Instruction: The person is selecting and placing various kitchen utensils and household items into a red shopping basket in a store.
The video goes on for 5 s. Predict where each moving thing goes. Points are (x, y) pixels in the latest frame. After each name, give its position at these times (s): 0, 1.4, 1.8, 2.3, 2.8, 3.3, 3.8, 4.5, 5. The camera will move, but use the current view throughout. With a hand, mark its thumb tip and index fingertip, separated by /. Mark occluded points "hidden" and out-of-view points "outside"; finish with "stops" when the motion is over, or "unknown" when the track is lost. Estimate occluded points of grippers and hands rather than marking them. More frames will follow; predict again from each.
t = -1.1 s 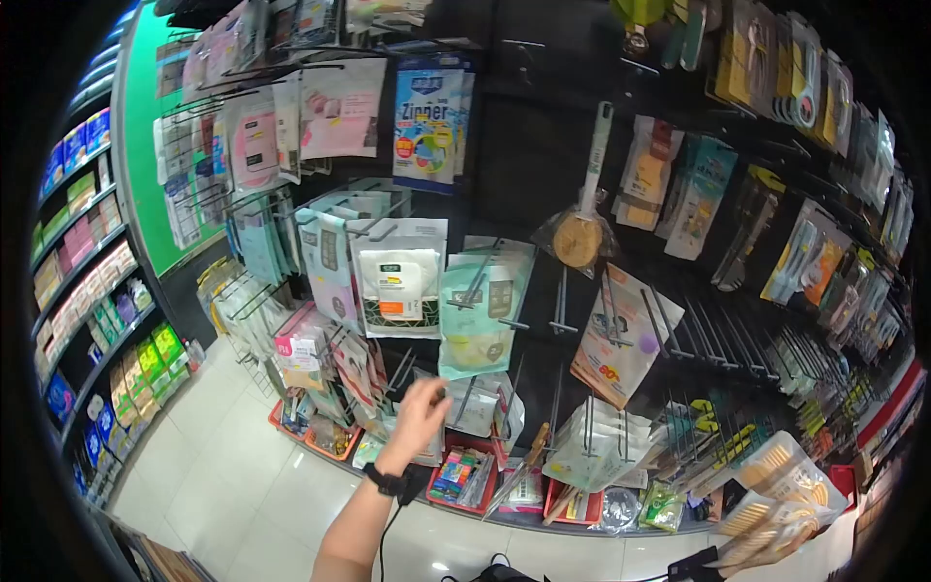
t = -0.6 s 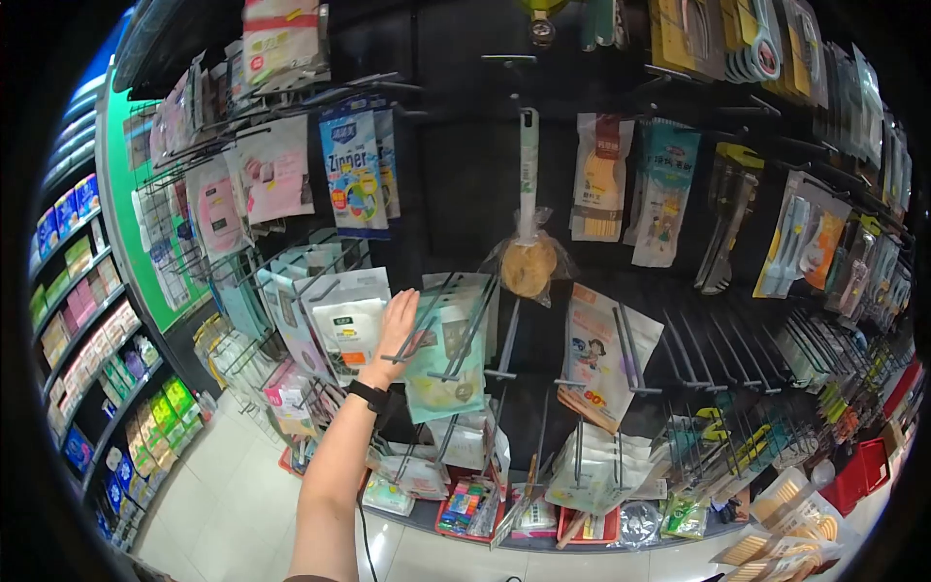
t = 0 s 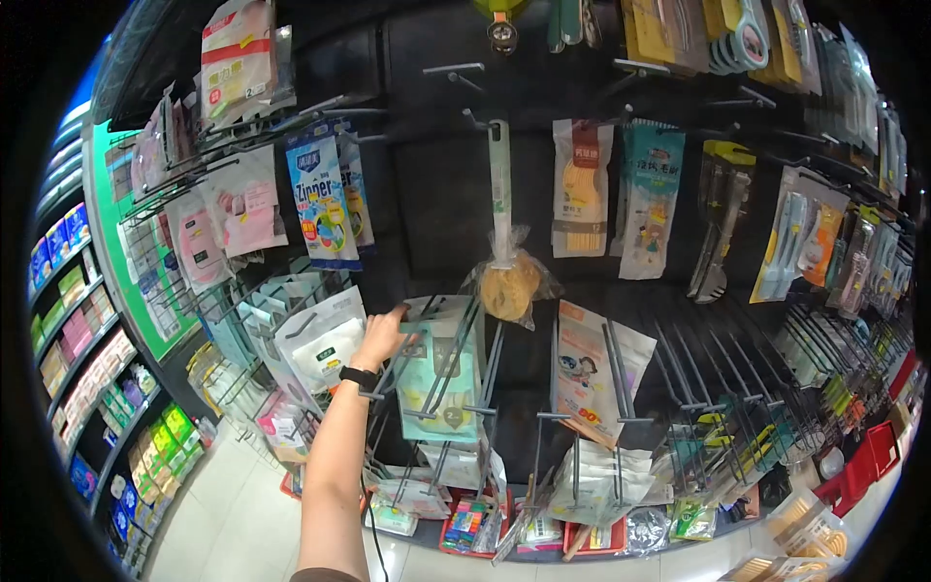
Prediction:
bunch of mint-green packets: (439, 372) (453, 462) (467, 508) (728, 555) (815, 527) (870, 476) (895, 425) (874, 454) (866, 455)
left hand: (414, 339)/(410, 322) (369, 404)/(361, 393) (443, 495)/(435, 483) (771, 534)/(770, 525) (852, 492)/(853, 486) (890, 441)/(889, 438) unknown

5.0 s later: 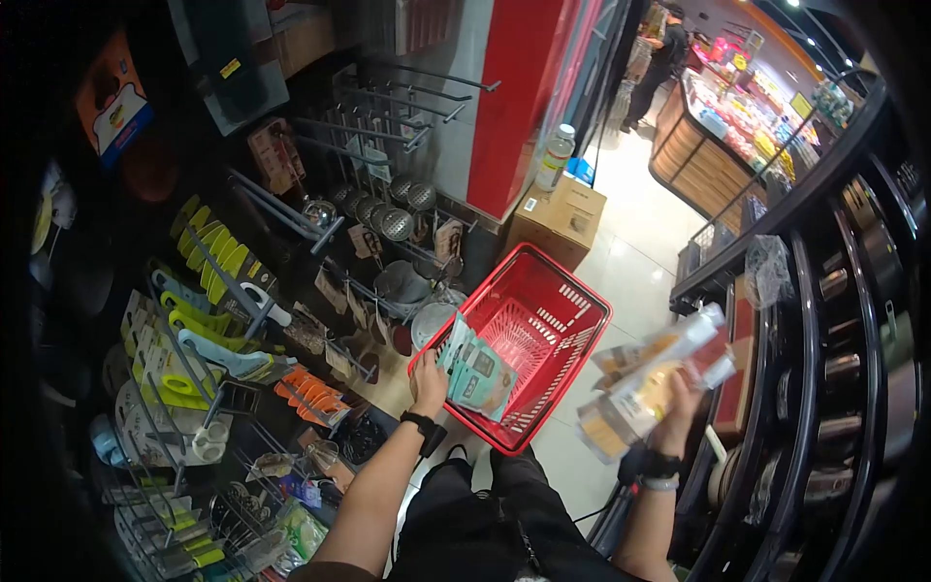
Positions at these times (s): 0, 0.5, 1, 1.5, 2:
bunch of bamboo skewer packs: (652, 384) (541, 302) (525, 310) (518, 303) (525, 307)
left hand: (440, 371)/(434, 355) (485, 406)/(442, 397) (482, 404)/(445, 404) (484, 414)/(448, 416) (459, 511)/(448, 509)
right hand: (659, 370)/(675, 348) (532, 299)/(553, 263) (515, 313)/(520, 284) (529, 305)/(551, 291) (504, 315)/(508, 304)

